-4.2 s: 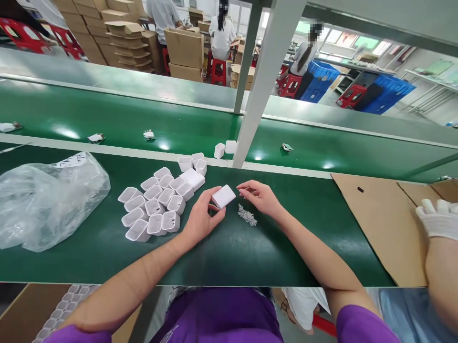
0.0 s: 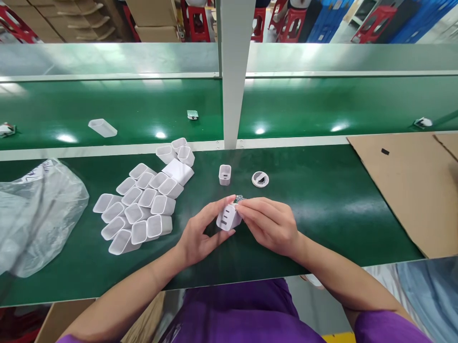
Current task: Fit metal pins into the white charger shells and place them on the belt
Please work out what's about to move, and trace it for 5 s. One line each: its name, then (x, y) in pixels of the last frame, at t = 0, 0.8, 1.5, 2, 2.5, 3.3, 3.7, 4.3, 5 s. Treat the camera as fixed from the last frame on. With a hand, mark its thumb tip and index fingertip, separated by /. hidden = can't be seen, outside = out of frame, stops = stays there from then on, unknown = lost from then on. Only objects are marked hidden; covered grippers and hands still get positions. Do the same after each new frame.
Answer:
white charger shell: (229, 217) (221, 212) (210, 217) (207, 225) (208, 225) (197, 227) (198, 234) hidden hidden
round white ring tool: (260, 179) (260, 179) (260, 178) (247, 208) (240, 212) (238, 212) (259, 179) stops
left hand: (231, 230)/(233, 198) (226, 223)/(229, 203) (212, 207)/(219, 194) (221, 212)/(224, 202) (225, 219)/(225, 207) (223, 220)/(224, 208) (225, 218)/(220, 193) (223, 218)/(219, 198) (223, 219)/(216, 189)
right hand: (245, 214)/(234, 211) (239, 215)/(226, 208) (255, 178)/(260, 172) (241, 202)/(235, 197) (234, 207)/(229, 204) (229, 211)/(222, 209) (255, 174)/(254, 173) (221, 222)/(219, 202) (249, 185)/(253, 168)

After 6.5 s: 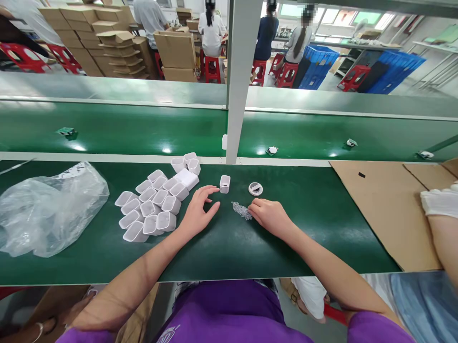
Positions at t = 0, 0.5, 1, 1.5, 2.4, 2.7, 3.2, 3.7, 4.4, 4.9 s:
white charger shell: (225, 184) (225, 184) (224, 189) (227, 205) (225, 210) (222, 210) (223, 202) (219, 210) (218, 211) (221, 208)
left hand: (217, 201)/(221, 191) (228, 192)/(226, 174) (226, 196)/(223, 182) (231, 211)/(222, 199) (234, 219)/(218, 210) (228, 215)/(220, 209) (227, 208)/(223, 195) (225, 207)/(225, 197) (225, 211)/(223, 204) (226, 199)/(219, 198)
right hand: (251, 208)/(253, 213) (254, 207)/(253, 213) (247, 199)/(245, 202) (238, 199)/(235, 201) (237, 205)/(233, 206) (233, 210)/(226, 201) (235, 202)/(230, 196) (227, 209)/(226, 204) (227, 211)/(224, 208) (250, 191)/(255, 188)

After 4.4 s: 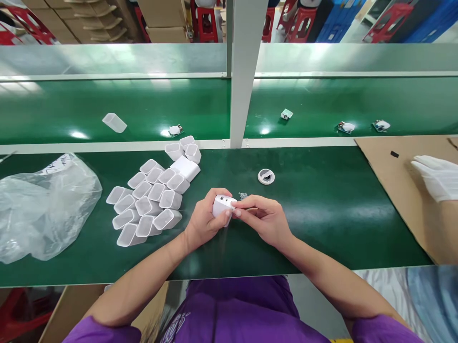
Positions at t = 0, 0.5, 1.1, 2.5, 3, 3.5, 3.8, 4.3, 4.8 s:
white charger shell: (223, 207) (227, 207) (228, 215) (228, 217) (228, 211) (224, 212) (219, 208) (263, 123) (186, 123)
round white ring tool: (266, 176) (262, 179) (257, 208) (252, 209) (252, 210) (269, 181) (266, 183) stops
left hand: (231, 209)/(229, 199) (233, 197)/(224, 193) (238, 210)/(234, 202) (236, 211)/(233, 206) (234, 211)/(229, 203) (235, 207)/(230, 194) (230, 198)/(222, 190) (226, 190)/(229, 183) (229, 193)/(230, 187)
right hand: (235, 212)/(231, 208) (259, 179)/(265, 176) (250, 199)/(253, 196) (247, 200)/(241, 198) (244, 205)/(237, 201) (262, 173)/(261, 174) (243, 196)/(244, 183) (265, 129)/(261, 115) (258, 176)/(252, 176)

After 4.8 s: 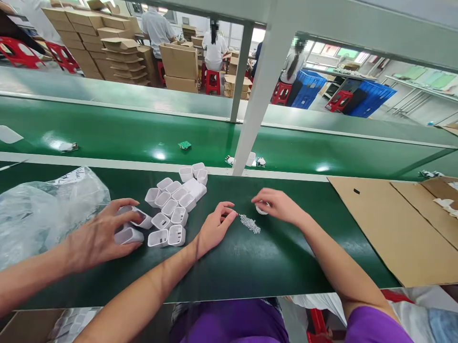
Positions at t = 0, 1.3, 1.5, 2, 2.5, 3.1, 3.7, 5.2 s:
white charger shell: hidden (217, 195) (229, 196) (238, 221) (236, 224) (229, 217) (233, 227) (233, 219)
left hand: (235, 211)/(235, 207) (212, 195)/(205, 195) (226, 201)/(221, 190) (243, 232)/(238, 218) (243, 234)/(231, 224) (236, 224)/(231, 215) (238, 224)/(235, 223) (237, 225)/(233, 213)

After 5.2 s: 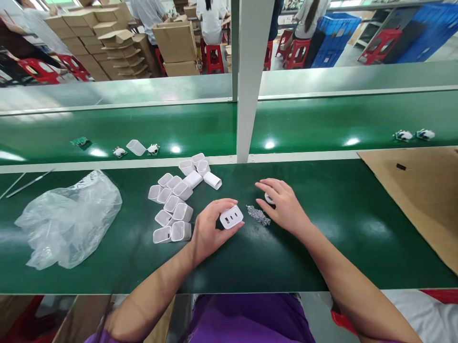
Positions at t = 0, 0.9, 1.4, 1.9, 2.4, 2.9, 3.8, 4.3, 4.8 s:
white charger shell: (231, 217) (233, 218) (272, 156) (257, 140) (248, 141) (236, 141) stops
white charger shell: (213, 180) (213, 180) (213, 180) (213, 180) (218, 181) (234, 207) (244, 223) (239, 218) (236, 213)
left hand: (240, 221)/(234, 208) (237, 218)/(239, 210) (232, 204)/(236, 200) (231, 204)/(236, 203) (228, 203)/(224, 197) (241, 216)/(235, 202) (252, 237)/(256, 218) (242, 225)/(246, 209) (246, 223)/(240, 203)
right hand: (260, 200)/(256, 190) (245, 217)/(238, 211) (268, 165)/(271, 144) (261, 139)/(260, 125) (221, 186)/(218, 177) (267, 207)/(264, 208) (261, 214)/(253, 213) (262, 214)/(261, 216) (257, 222)/(255, 222)

